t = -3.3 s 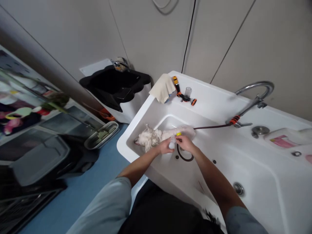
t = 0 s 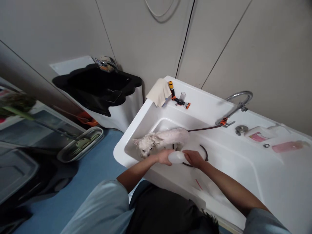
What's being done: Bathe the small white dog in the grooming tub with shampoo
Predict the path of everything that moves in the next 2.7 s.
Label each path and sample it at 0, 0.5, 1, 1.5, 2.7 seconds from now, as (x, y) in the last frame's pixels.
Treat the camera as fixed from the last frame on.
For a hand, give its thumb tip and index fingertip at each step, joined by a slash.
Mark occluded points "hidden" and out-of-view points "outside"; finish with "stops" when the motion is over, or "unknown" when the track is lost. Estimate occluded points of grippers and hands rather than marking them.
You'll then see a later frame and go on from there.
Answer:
translucent squeeze bottle with yellow nozzle: (177, 157) (173, 147) (175, 124) hidden (203, 149)
small white dog: (163, 139) (163, 139) (169, 145) (174, 151) (177, 152)
left hand: (169, 165)/(174, 156) (169, 150)/(174, 144) unknown
right hand: (184, 154)/(181, 154) (171, 153)/(172, 144) (169, 126)/(173, 123) unknown

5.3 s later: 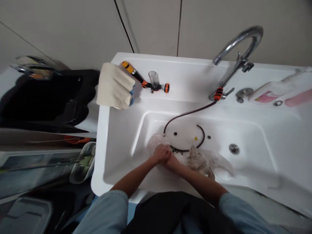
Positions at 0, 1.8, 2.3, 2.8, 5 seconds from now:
translucent squeeze bottle with yellow nozzle: (191, 138) (225, 143) (197, 138) (203, 132) (194, 152)
small white dog: (175, 155) (177, 153) (168, 146) (159, 139) (155, 136)
left hand: (168, 150)/(169, 149) (185, 140)/(184, 138) unknown
right hand: (167, 164)/(161, 157) (213, 141)/(217, 138) (181, 141)/(187, 133) (182, 138)/(188, 128) (152, 134)/(154, 128)

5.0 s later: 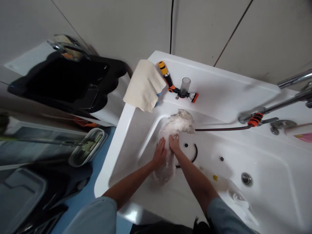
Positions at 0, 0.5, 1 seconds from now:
small white dog: (169, 144) (166, 138) (168, 145)
right hand: (167, 142)/(169, 135) (165, 160)/(164, 149) (163, 140)/(159, 133)

